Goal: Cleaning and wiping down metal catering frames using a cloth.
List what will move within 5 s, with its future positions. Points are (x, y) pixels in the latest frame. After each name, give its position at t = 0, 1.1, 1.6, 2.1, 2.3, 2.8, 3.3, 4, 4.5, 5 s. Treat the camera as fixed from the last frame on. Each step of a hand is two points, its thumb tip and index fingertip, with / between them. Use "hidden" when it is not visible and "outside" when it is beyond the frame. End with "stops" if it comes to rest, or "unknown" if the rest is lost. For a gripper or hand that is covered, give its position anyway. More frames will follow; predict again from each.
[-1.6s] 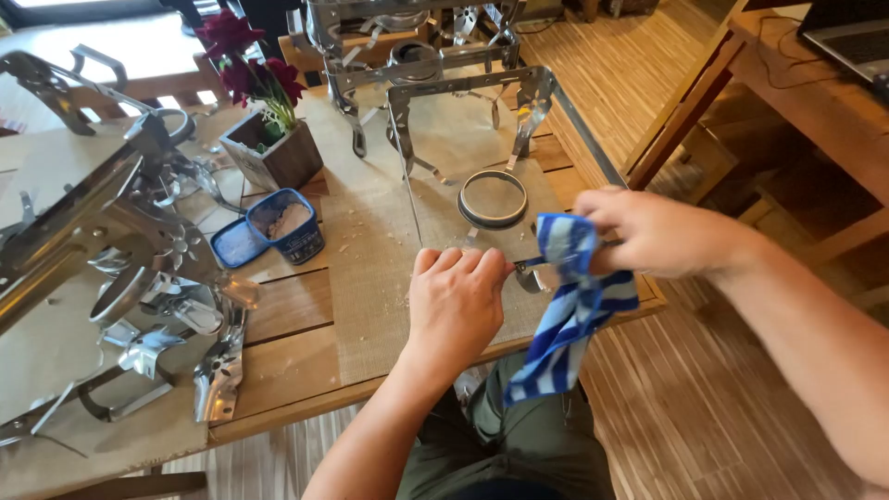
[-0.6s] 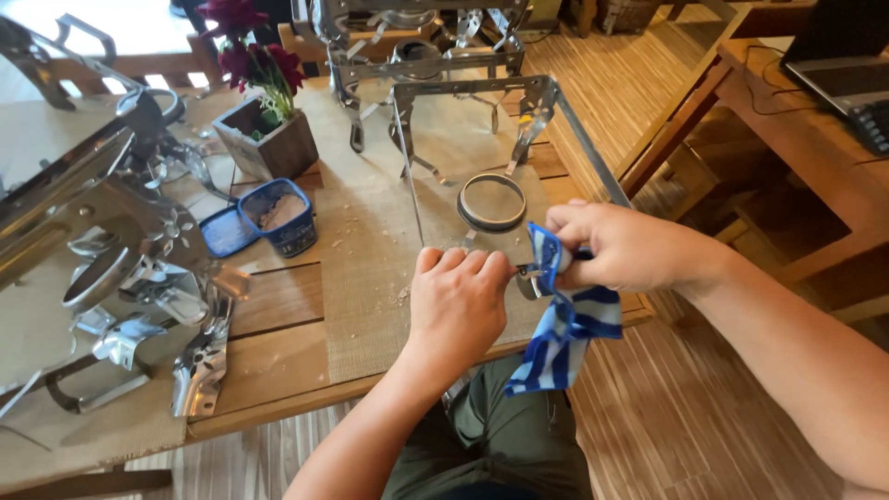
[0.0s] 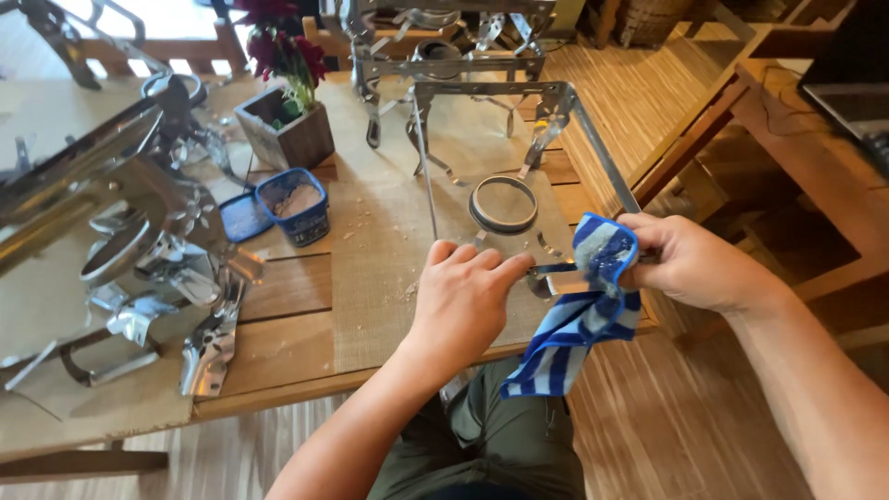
blue and white striped cloth: (586, 306) (553, 332) (535, 341) (553, 336) (593, 332) (591, 327) (590, 329) (540, 349) (566, 379) (573, 379)
square steel chafing dish frame: (511, 187) (572, 209) (567, 209) (582, 219) (579, 219) (582, 223) (581, 220) (588, 220) (596, 221) (598, 221)
left hand: (496, 282)/(527, 262) (585, 269)/(569, 274) (571, 268)/(557, 269) (551, 266)/(537, 276) (550, 267)/(533, 281) (554, 266)/(536, 285) (553, 262)/(536, 283) (566, 260)/(536, 282) (565, 300)/(546, 289) (567, 298)/(549, 290)
right hand: (614, 282)/(592, 266) (583, 294)/(580, 290) (553, 302)/(548, 294) (547, 326)/(548, 316) (549, 311)/(583, 298) (556, 300)/(583, 291) (559, 303)/(581, 289) (564, 298)/(550, 301) (610, 302)/(583, 297) (599, 298)/(582, 290)

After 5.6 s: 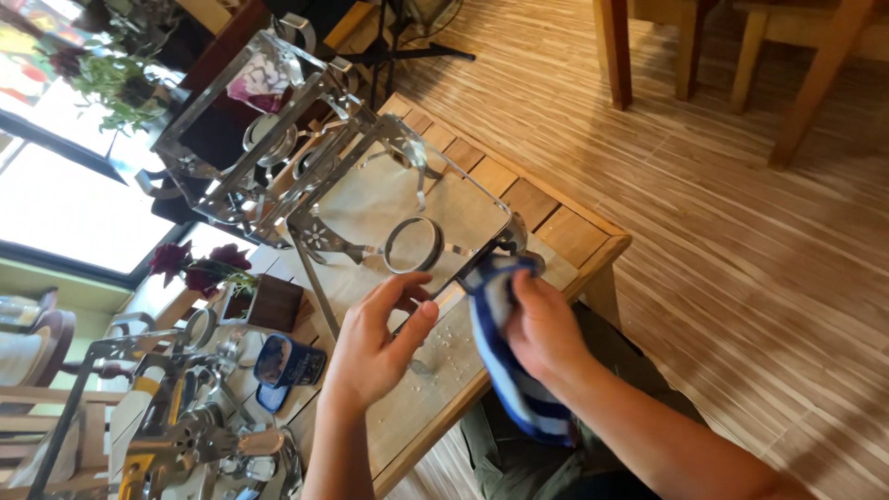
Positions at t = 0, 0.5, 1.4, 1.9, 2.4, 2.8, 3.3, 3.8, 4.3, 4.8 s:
blue and white striped cloth: (506, 347) (482, 341) (562, 302) (538, 298) (526, 312) (521, 319) (512, 325) stops
square steel chafing dish frame: (407, 237) (411, 236) (408, 225) (400, 233) (389, 231) (386, 234) (376, 239) (376, 242) stops
left hand: (435, 307)/(427, 281) (453, 298)/(441, 291) (471, 237)/(467, 244) (498, 237)/(501, 242) (500, 234)/(504, 240) (497, 233)/(503, 241) (498, 239)/(503, 242) stops
right hand: (523, 274)/(505, 276) (484, 264)/(480, 263) (544, 252)/(547, 240) (500, 253)/(513, 250) (501, 247)/(504, 248) (508, 252)/(510, 254) (492, 252)/(504, 252) (488, 257)/(501, 250) (490, 247)/(495, 248) (496, 245)/(491, 238)

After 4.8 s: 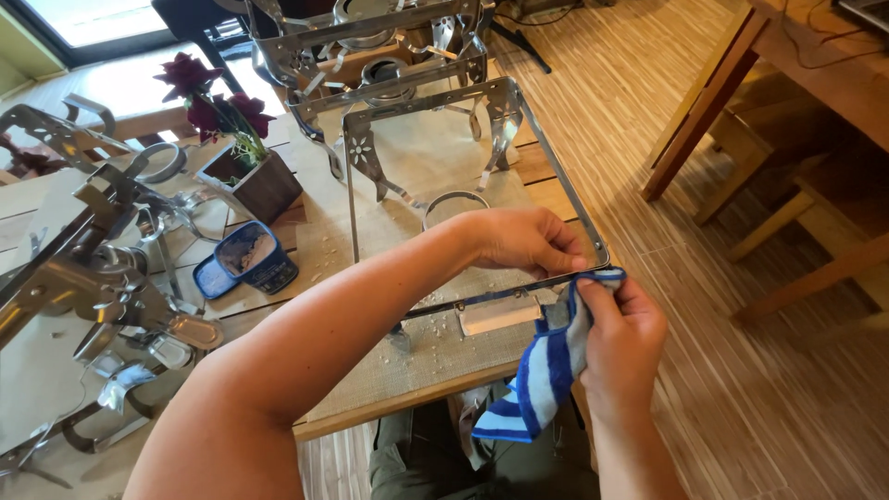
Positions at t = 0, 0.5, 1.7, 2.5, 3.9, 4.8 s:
blue and white striped cloth: (550, 358) (561, 359) (606, 341) (602, 313) (505, 352) (495, 367)
square steel chafing dish frame: (461, 201) (461, 205) (473, 205) (489, 205) (451, 205) (429, 213)
left hand: (583, 268)/(576, 274) (585, 268)/(576, 276) (598, 256)/(591, 257) (585, 282)/(579, 285) (442, 318)/(462, 315) (449, 339)/(411, 326)
right hand: (588, 278)/(586, 268) (576, 285)/(592, 292) (614, 247)/(602, 238) (569, 315)/(579, 292) (500, 317)/(501, 313) (490, 326)/(479, 322)

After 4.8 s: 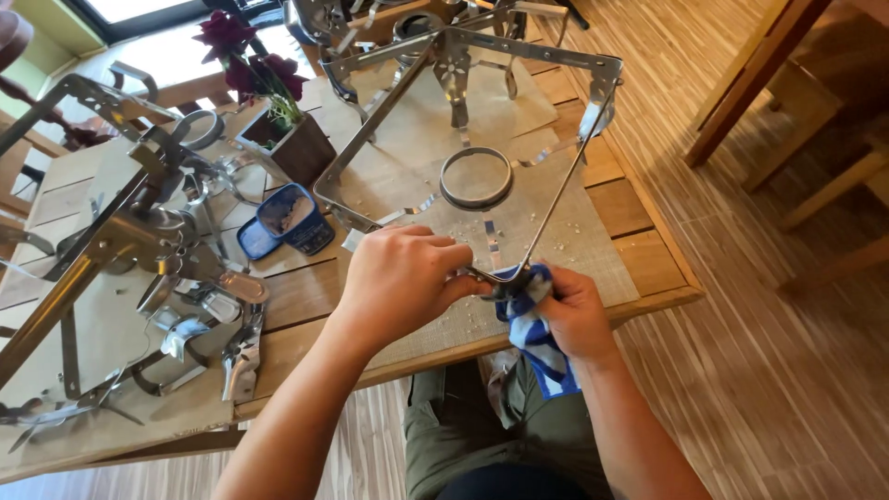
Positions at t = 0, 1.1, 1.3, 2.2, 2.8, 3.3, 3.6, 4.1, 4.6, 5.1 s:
blue and white striped cloth: (532, 326) (537, 313) (538, 313) (519, 332) (527, 335) (540, 349) (538, 346) (537, 349) (559, 308) (650, 339)
square steel chafing dish frame: (472, 161) (471, 164) (473, 165) (474, 163) (475, 152) (470, 150) (467, 146) (469, 148) (479, 152) (492, 165)
left hand: (491, 292)/(451, 279) (491, 295)/(454, 277) (491, 294)/(455, 277) (495, 293)/(458, 276) (498, 273)/(455, 256) (492, 271)/(457, 256) (478, 259)/(453, 244) (482, 266)/(456, 248) (510, 284)/(468, 266) (562, 291)/(529, 262)
right hand: (528, 285)/(516, 281) (490, 302)/(513, 283) (484, 300)/(512, 285) (506, 306)/(518, 291) (514, 298)/(511, 288) (515, 306)/(510, 300) (522, 308)/(513, 306) (519, 312)/(516, 322) (522, 307)/(533, 287) (727, 316)/(673, 272)

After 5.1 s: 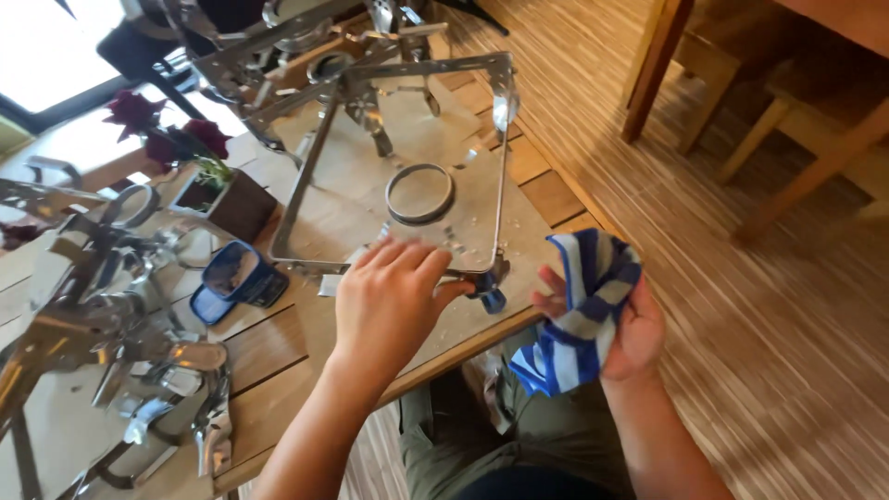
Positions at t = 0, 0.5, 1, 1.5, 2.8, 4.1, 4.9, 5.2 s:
blue and white striped cloth: (581, 308) (490, 345) (485, 374) (468, 375) (521, 366) (535, 300) stops
left hand: (475, 285)/(439, 265) (450, 398)/(439, 384) (519, 467)/(511, 412) (335, 357)/(329, 346) (461, 349)/(477, 329) (448, 289)/(467, 287) (450, 286)/(466, 278) (449, 286)/(466, 278)
right hand: (641, 270)/(586, 240) (516, 369)/(495, 340) (503, 365)/(494, 356) (453, 359)/(447, 354) (520, 337)/(485, 334) (483, 295)/(503, 268) (479, 289)/(494, 261) (485, 295)/(502, 265)

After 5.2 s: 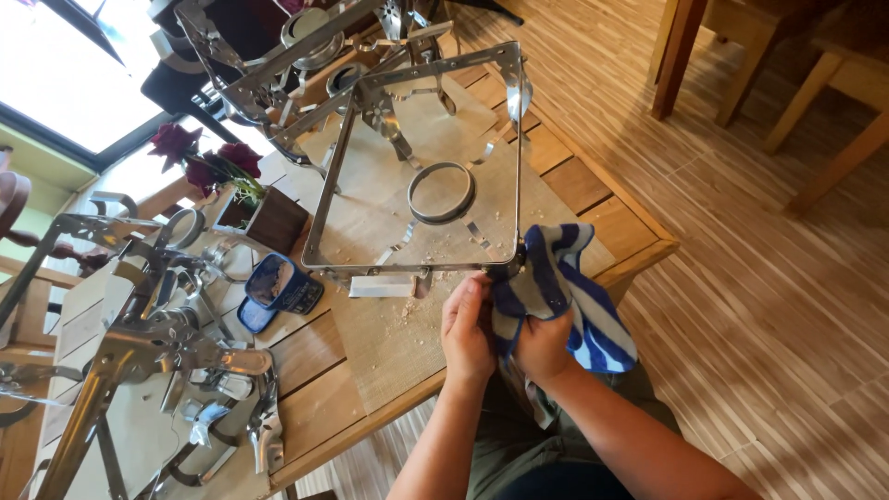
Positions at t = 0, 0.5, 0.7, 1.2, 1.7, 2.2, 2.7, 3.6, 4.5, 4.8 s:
blue and white striped cloth: (553, 292) (544, 287) (538, 281) (547, 293) (582, 309) (506, 370) (448, 315) (459, 344) (508, 316) (487, 307)
square steel chafing dish frame: (431, 175) (432, 175) (430, 178) (426, 177) (422, 176) (422, 176) (422, 176) (423, 175) (402, 201) (406, 199)
left hand: (471, 287)/(487, 277) (496, 282)/(499, 278) (501, 284)/(502, 288) (501, 289)/(489, 279) (378, 350)/(346, 327) (405, 325)/(349, 300) (325, 346)/(313, 337) (367, 287)/(368, 260) (442, 289)/(428, 282) (453, 282)/(436, 291)
right hand: (505, 293)/(520, 261) (518, 293)/(523, 254) (533, 245)/(526, 241) (523, 282)/(524, 265) (540, 347)/(523, 329) (506, 381)/(506, 399) (418, 315)/(421, 310) (449, 299)/(442, 302) (523, 251)/(506, 252) (519, 251)/(491, 240)

